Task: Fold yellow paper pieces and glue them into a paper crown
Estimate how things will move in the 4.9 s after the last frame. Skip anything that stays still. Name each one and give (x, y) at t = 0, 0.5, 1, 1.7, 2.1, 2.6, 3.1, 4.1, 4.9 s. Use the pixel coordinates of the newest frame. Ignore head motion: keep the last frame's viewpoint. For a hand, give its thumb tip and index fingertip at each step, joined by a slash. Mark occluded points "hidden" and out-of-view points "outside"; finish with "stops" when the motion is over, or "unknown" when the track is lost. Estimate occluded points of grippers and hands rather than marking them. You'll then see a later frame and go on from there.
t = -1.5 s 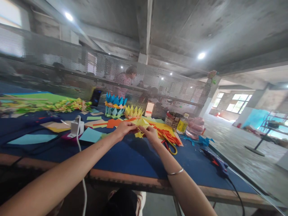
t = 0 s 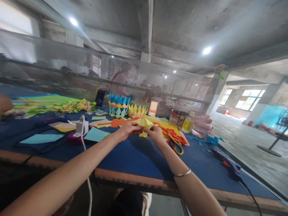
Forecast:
left hand: (144, 128)/(142, 128) (143, 126)/(141, 126) (141, 123)/(141, 124) (142, 127)/(141, 126) (142, 128)/(140, 127) (143, 129)/(140, 127) (143, 128)/(141, 128) (140, 127)/(141, 127) (141, 126)/(142, 126)
right hand: (142, 127)/(144, 130) (142, 126)/(144, 129) (145, 126)/(146, 128) (149, 122)/(151, 121) (147, 127)/(146, 125) (143, 129)/(144, 127) (144, 127)/(145, 127) (144, 128)/(141, 126) (144, 127)/(141, 127)

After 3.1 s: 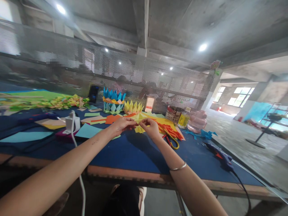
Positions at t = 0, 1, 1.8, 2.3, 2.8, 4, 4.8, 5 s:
right hand: (140, 123)/(141, 123) (140, 123)/(137, 122) (140, 123)/(137, 122) (140, 122)/(143, 119) (140, 122)/(147, 119) (142, 122)/(145, 116) (141, 123)/(144, 121) (139, 123)/(141, 122)

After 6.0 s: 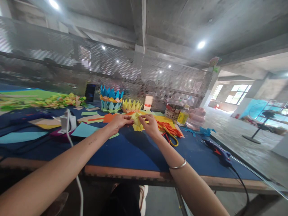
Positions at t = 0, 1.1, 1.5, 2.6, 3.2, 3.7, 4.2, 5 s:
right hand: (140, 119)/(139, 118) (138, 121)/(137, 121) (139, 121)/(136, 120) (139, 122)/(134, 121) (136, 119)/(145, 114) (136, 122)/(143, 114) (136, 122)/(143, 115) (145, 121)/(142, 114)

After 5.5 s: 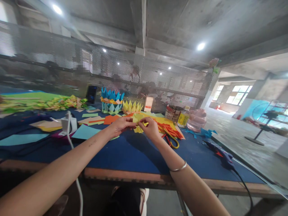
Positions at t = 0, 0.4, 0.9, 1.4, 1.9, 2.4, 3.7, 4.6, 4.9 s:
left hand: (138, 125)/(136, 123) (138, 124)/(134, 122) (137, 124)/(136, 122) (136, 123)/(136, 122) (135, 122)/(137, 121) (135, 122)/(137, 121) (137, 123)/(135, 122) (135, 115)/(133, 115) (132, 117)/(132, 116)

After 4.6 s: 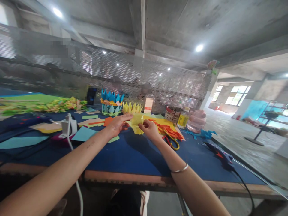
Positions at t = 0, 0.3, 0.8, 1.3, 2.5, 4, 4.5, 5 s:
left hand: (135, 117)/(133, 116) (132, 118)/(132, 117) (133, 121)/(133, 118) (133, 117)/(135, 117) (137, 121)/(136, 122) (136, 121)/(136, 119) (138, 121)/(136, 121) (135, 118)/(134, 118)
right hand: (139, 124)/(141, 127) (140, 123)/(141, 125) (141, 123)/(142, 126) (140, 121)/(142, 124) (140, 121)/(142, 125) (141, 122)/(143, 124) (140, 124)/(141, 125) (139, 124)/(142, 119)

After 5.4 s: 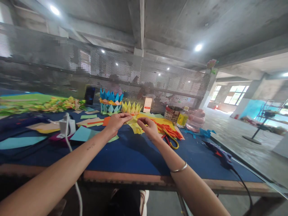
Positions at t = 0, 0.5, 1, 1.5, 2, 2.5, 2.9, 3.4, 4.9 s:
left hand: (134, 117)/(132, 117) (135, 121)/(134, 122) (138, 126)/(136, 128) (136, 127)/(132, 129) (135, 123)/(134, 126) (137, 123)/(136, 121) (136, 122)/(131, 120) (137, 122)/(133, 120) (137, 122)/(135, 120)
right hand: (138, 121)/(138, 121) (136, 124)/(138, 125) (138, 124)/(139, 126) (137, 126)/(139, 128) (138, 125)/(141, 126) (138, 124)/(140, 126) (140, 123)/(141, 121) (139, 123)/(140, 122) (140, 123)/(136, 122)

